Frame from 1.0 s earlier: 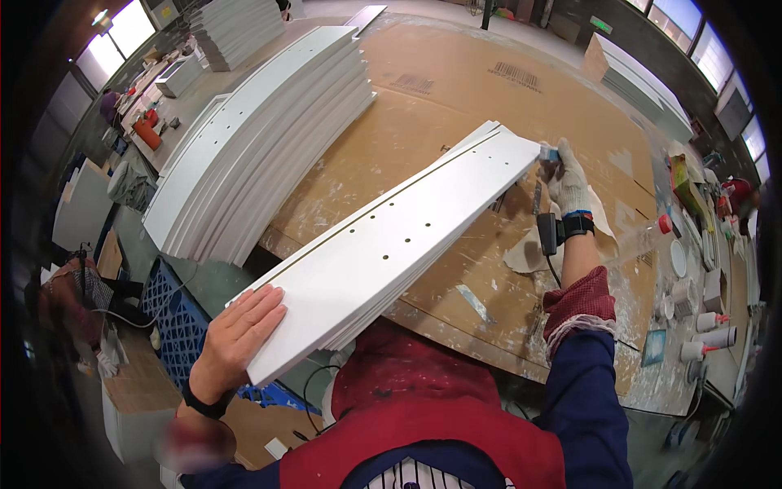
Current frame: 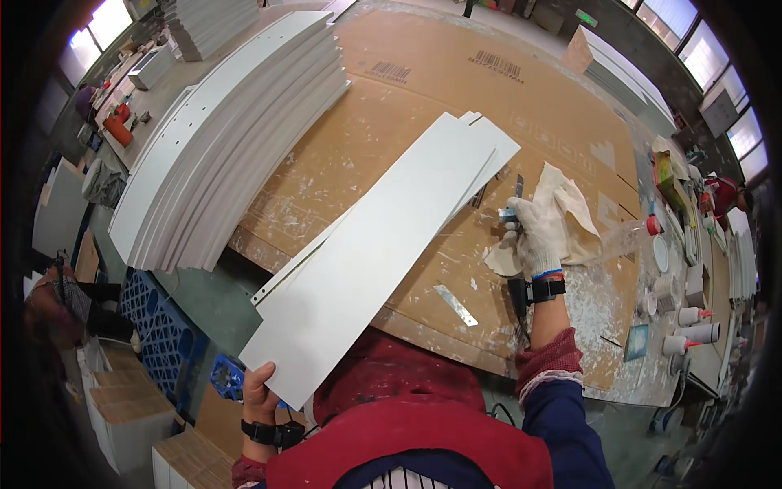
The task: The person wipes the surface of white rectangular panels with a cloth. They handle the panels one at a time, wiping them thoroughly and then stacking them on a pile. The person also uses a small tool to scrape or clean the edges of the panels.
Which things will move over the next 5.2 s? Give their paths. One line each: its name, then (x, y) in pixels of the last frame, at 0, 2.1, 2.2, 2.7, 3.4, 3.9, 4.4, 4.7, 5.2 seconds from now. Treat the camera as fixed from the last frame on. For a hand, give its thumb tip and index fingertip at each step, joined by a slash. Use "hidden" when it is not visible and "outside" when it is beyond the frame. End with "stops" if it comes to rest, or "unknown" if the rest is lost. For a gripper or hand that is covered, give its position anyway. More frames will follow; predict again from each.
white panel with groove and drilled holes: (379, 251) (379, 263) (382, 262) (384, 261) (383, 259) (381, 259) (376, 264) (384, 261) (378, 270)
thin metal scraper blade: (456, 306) (487, 149) (498, 145) (511, 140) (507, 142) (435, 189) (486, 144) (501, 139) (377, 221)
left hand: (271, 365)/(276, 336) (245, 372)/(250, 355) (245, 371)/(249, 355) (242, 368)/(248, 352) (239, 368)/(244, 352) (246, 380)/(242, 363) (245, 380)/(243, 362) (248, 378)/(244, 358) (263, 374)/(258, 353)
right hand: (519, 201)/(513, 203) (496, 160)/(497, 159) (502, 156)/(503, 155) (511, 152)/(513, 150) (512, 151)/(515, 151) (454, 202)/(452, 199) (497, 160)/(497, 158) (509, 154)/(511, 152) (404, 225)/(408, 221)

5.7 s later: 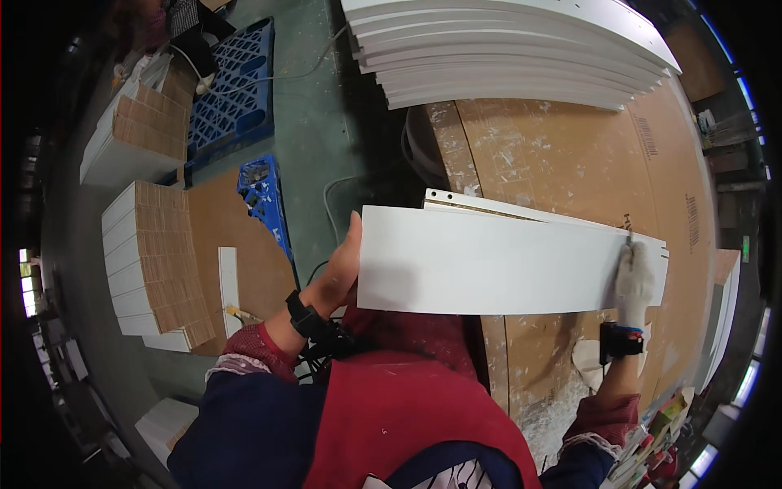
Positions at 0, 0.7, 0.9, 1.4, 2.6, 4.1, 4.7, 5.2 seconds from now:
white panel with groove and drilled holes: (519, 262) (501, 264) (501, 260) (519, 256) (525, 245) (515, 234) (512, 240) (507, 240)
thin metal scraper blade: (629, 242) (422, 276) (401, 304) hidden (620, 310) (623, 302) (629, 299) (619, 255)
left hand: (358, 212)/(407, 222) (344, 200)/(422, 214) (359, 205)/(426, 219) (406, 283)/(419, 271) (336, 222)/(339, 211) (310, 215)/(311, 204) (311, 219)/(311, 206) (316, 221)/(313, 207)
right hand: (625, 248)/(628, 250) (435, 301)/(434, 292) (422, 322)/(414, 314) (448, 227)/(454, 216) (621, 321)/(621, 321) (633, 313)/(632, 315) (639, 309)/(638, 311) (630, 267)/(632, 267)

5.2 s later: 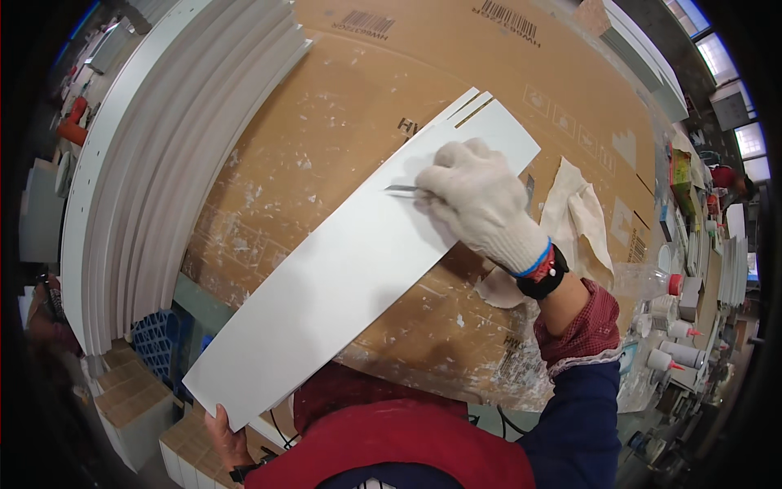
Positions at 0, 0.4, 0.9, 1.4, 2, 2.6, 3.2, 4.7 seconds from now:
white panel with groove and drilled holes: (354, 253) (358, 257) (358, 265) (325, 306) (365, 381) (329, 301) (309, 280) (310, 310)
thin metal scraper blade: (409, 189) (472, 154) (532, 123) (551, 195) stops
left hand: (216, 404)/(216, 388) (218, 403)/(217, 386) (222, 401)/(221, 384) (203, 431)/(183, 403) (215, 469)/(195, 456) (201, 440)/(200, 402) (233, 432)/(232, 393) (244, 437)/(242, 397)
right hand: (431, 189)/(436, 184) (469, 116)/(470, 112) (534, 134)/(542, 134) (513, 259)/(479, 246) (507, 330)/(503, 295) (435, 308)/(429, 260) (290, 426)/(249, 383) (417, 204)/(433, 144)

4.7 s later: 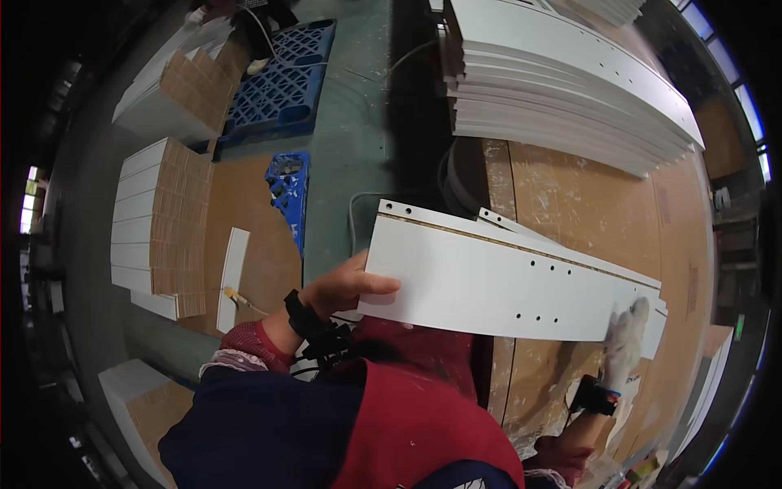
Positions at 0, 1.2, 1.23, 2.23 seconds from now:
white panel with groove and drilled holes: (525, 281) (593, 63) (589, 55) (568, 44)
left hand: (393, 285)/(420, 256) outside outside outside
right hand: (625, 313)/(646, 300) (469, 365)/(470, 343) (470, 365)/(472, 344) (510, 366)/(506, 350)

